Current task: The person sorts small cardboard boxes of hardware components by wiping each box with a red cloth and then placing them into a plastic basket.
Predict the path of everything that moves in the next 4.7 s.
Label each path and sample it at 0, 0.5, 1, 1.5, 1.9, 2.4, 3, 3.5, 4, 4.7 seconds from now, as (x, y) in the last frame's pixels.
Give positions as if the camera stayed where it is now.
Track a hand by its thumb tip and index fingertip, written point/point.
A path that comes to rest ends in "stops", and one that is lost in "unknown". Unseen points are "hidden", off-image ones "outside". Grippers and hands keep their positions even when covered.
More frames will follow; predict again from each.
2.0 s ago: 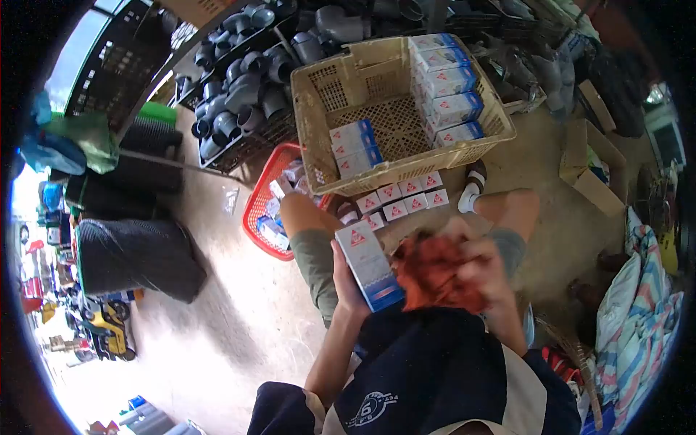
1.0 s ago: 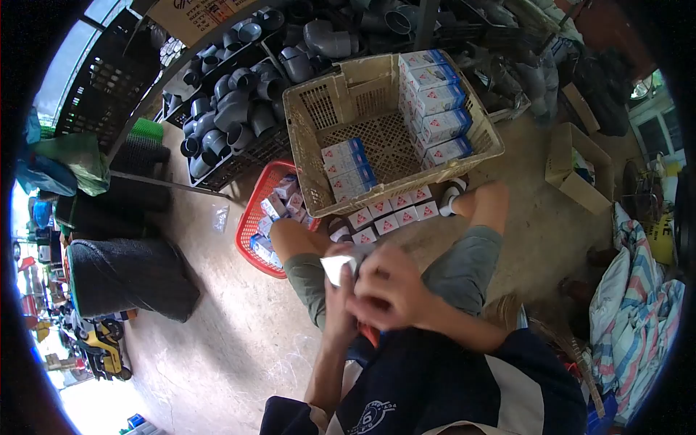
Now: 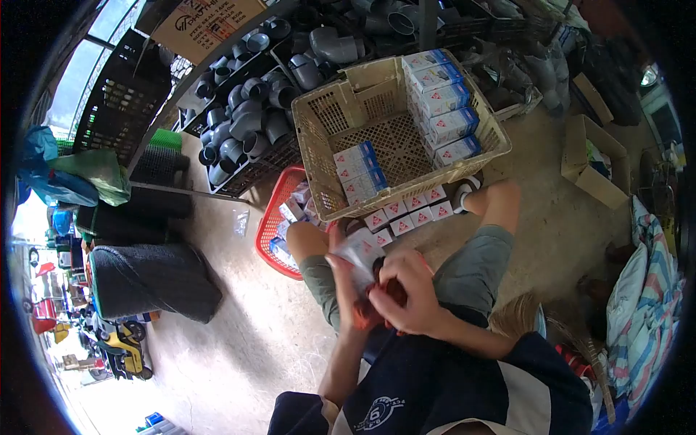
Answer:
red cloth: (381, 299) (390, 295) (373, 283) (363, 299) (403, 302) (366, 315) (381, 301) (405, 293) (361, 292) (347, 287)
white and blue cardboard box: (360, 264) (362, 279) (392, 311) (368, 305) (354, 278) (351, 276) (388, 308) (369, 285) (349, 261) (377, 317)
left hand: (328, 256)/(348, 235) (326, 262)/(352, 234) (356, 277)/(373, 259) (328, 270)/(349, 244) (306, 269)/(341, 248) (328, 272)/(350, 254) (360, 274)/(370, 258) (333, 265)/(342, 236) (316, 265)/(342, 243) (333, 275)/(350, 253)
right hand: (372, 293)/(386, 282) (378, 273)/(392, 271) (362, 275)/(373, 266) (351, 283)/(364, 275) (387, 275)/(395, 276) (360, 283)/(376, 281) (363, 269)/(376, 263) (386, 249)/(390, 260) (356, 305)/(366, 278) (344, 283)/(359, 271)

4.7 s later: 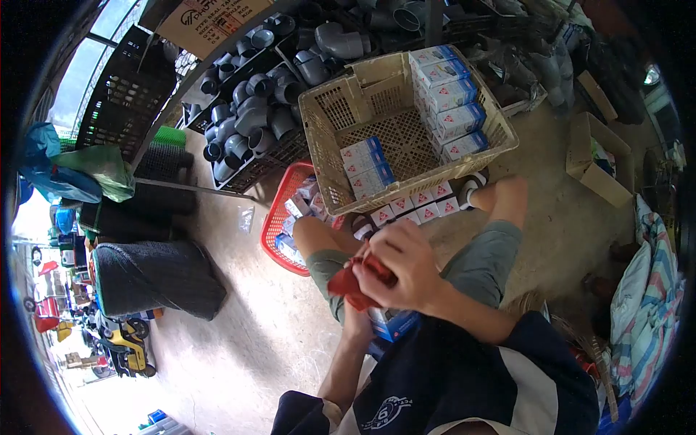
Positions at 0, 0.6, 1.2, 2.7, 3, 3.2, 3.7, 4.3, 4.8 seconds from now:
red cloth: (359, 281) (363, 312) (344, 306) (374, 253) (397, 231) (428, 254) (406, 258) (365, 116) (361, 129)
white and blue cardboard box: (387, 312) (352, 271) (346, 256) (384, 292) (390, 281) (362, 251) (369, 248) (350, 119) (356, 137)
left hand: (343, 269)/(360, 247) (324, 265)/(356, 245) (306, 257)/(337, 233) (395, 293)/(357, 260) (398, 286)/(363, 251) (391, 254)/(329, 227) (336, 238)/(332, 229) (311, 204)/(294, 193) (327, 198)/(324, 186)
right hand: (356, 276)/(371, 264) (355, 302)/(362, 285) (356, 300)/(364, 294) (363, 257)/(377, 241) (392, 227)/(406, 221) (414, 247)/(428, 231) (393, 270)/(408, 238) (355, 135)/(371, 112) (361, 139)/(361, 127)

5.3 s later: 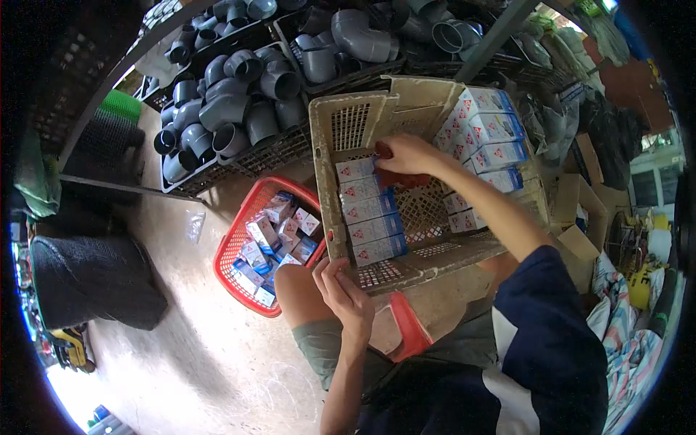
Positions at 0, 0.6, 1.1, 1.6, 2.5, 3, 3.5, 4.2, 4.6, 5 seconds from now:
red cloth: (398, 172) (442, 323) (443, 295) (442, 294) (433, 313) (432, 422) outside (444, 430) outside (474, 419)
white and blue cardboard box: (500, 156) (500, 156) (500, 156) (503, 183) (400, 392) (383, 403) (403, 396) (403, 395) (408, 416) (437, 424)
left hand: (337, 272)/(341, 259) (461, 252)/(469, 231) (504, 176)/(495, 148) (496, 200)/(473, 185) (348, 385)/(399, 348) (335, 393)/(348, 357) (377, 396)/(391, 373) (373, 396)/(385, 370) (361, 416)/(403, 384) (400, 424)/(421, 374)
right hand: (379, 164)/(385, 150) (437, 328)/(437, 314) (414, 304)/(415, 296) (416, 299)/(419, 292) (423, 303)/(420, 297) (425, 430)/(440, 426) outside outside/(452, 428) outside (460, 422)/(474, 411)

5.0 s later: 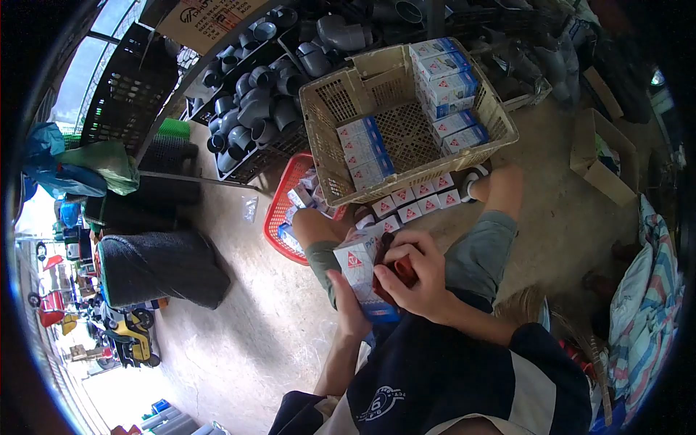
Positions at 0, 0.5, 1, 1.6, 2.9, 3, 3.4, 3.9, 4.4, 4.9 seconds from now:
red cloth: (394, 272) (387, 254) (358, 245) (387, 240) (368, 269) (368, 242) (347, 268) (390, 264) (397, 253) (370, 273)
white and blue cardboard box: (367, 277) (353, 266) (383, 296) (359, 251) (345, 276) (382, 296) (354, 285) (357, 270) (376, 279) (367, 284)
left hand: (327, 261)/(359, 235) (319, 253)/(344, 227) (328, 254)/(345, 232) (327, 251)/(345, 226) (316, 262)/(338, 236) (346, 268)/(359, 245) (327, 255)/(352, 239) (322, 252)/(333, 222) (357, 245)/(382, 230) (341, 245)/(366, 224)
right hand: (377, 268)/(390, 259) (369, 255)/(381, 246) (347, 246)/(358, 240) (371, 232)/(386, 230) (364, 269)/(375, 263) (360, 249)/(370, 245) (351, 282)/(357, 278) (379, 245)/(382, 244) (385, 253)/(396, 252) (367, 285)/(376, 281)

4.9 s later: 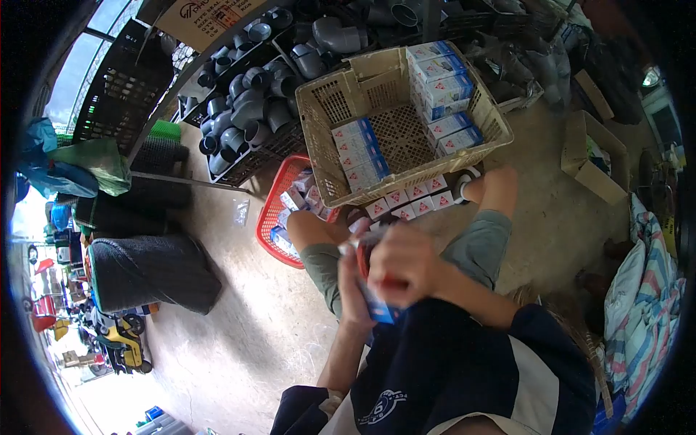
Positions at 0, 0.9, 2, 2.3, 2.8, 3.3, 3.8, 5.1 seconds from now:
red cloth: (375, 272) (400, 282) (405, 286) (414, 266) (400, 249) (375, 323) (387, 330) (382, 293)
white and blue cardboard box: (373, 283) (360, 272) (341, 267) (377, 281) (408, 300) (369, 250) (354, 255) (391, 298)
left hand: (344, 244)/(367, 223) (313, 256)/(328, 230) (291, 256)/(327, 227) (337, 255)/(366, 229) (366, 257)/(379, 235) (330, 238)/(358, 216) (310, 240)/(349, 214) (349, 262)/(381, 247)
right hand: (373, 284)/(382, 279) (387, 274)/(394, 270) (397, 276)/(402, 276) (395, 256)/(404, 255) (384, 257)/(397, 254) (373, 329)/(380, 325) (378, 324)/(386, 321) (382, 273)/(390, 273)

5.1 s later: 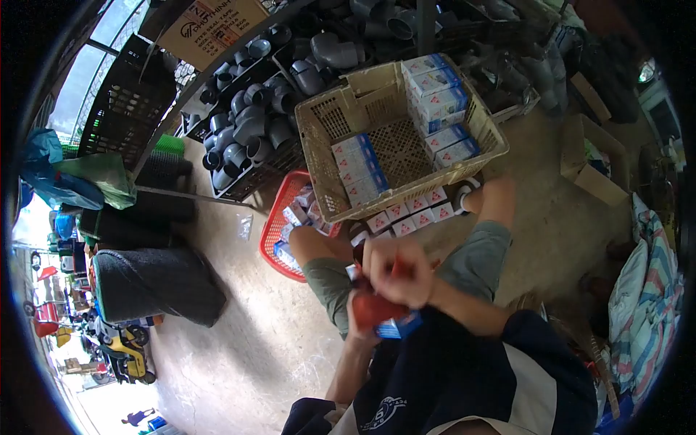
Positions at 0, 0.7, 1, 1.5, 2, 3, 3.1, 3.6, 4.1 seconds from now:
red cloth: (376, 304) (369, 327) (373, 317) (397, 347) (363, 292) (408, 261) (408, 259) (393, 226) (350, 114)
white and blue cardboard box: (389, 310) (348, 258) (359, 247) (349, 258) (362, 275) (357, 254) (358, 254) (351, 226) (331, 119)
left hand: (348, 276)/(379, 261) (320, 263)/(338, 240) (349, 263)/(373, 241) (324, 252)/(344, 235) (400, 285)/(376, 261) (352, 264)/(350, 237) (354, 267)/(347, 234) (343, 256)/(323, 219) (294, 226)/(295, 218)
right hand: (376, 285)/(384, 286) (375, 336)/(379, 332) (366, 344)/(374, 336) (395, 334)/(401, 332) (364, 250)/(368, 258) (389, 278)/(387, 234) (391, 276)/(386, 234) (377, 243)/(377, 203) (346, 125)/(345, 102)

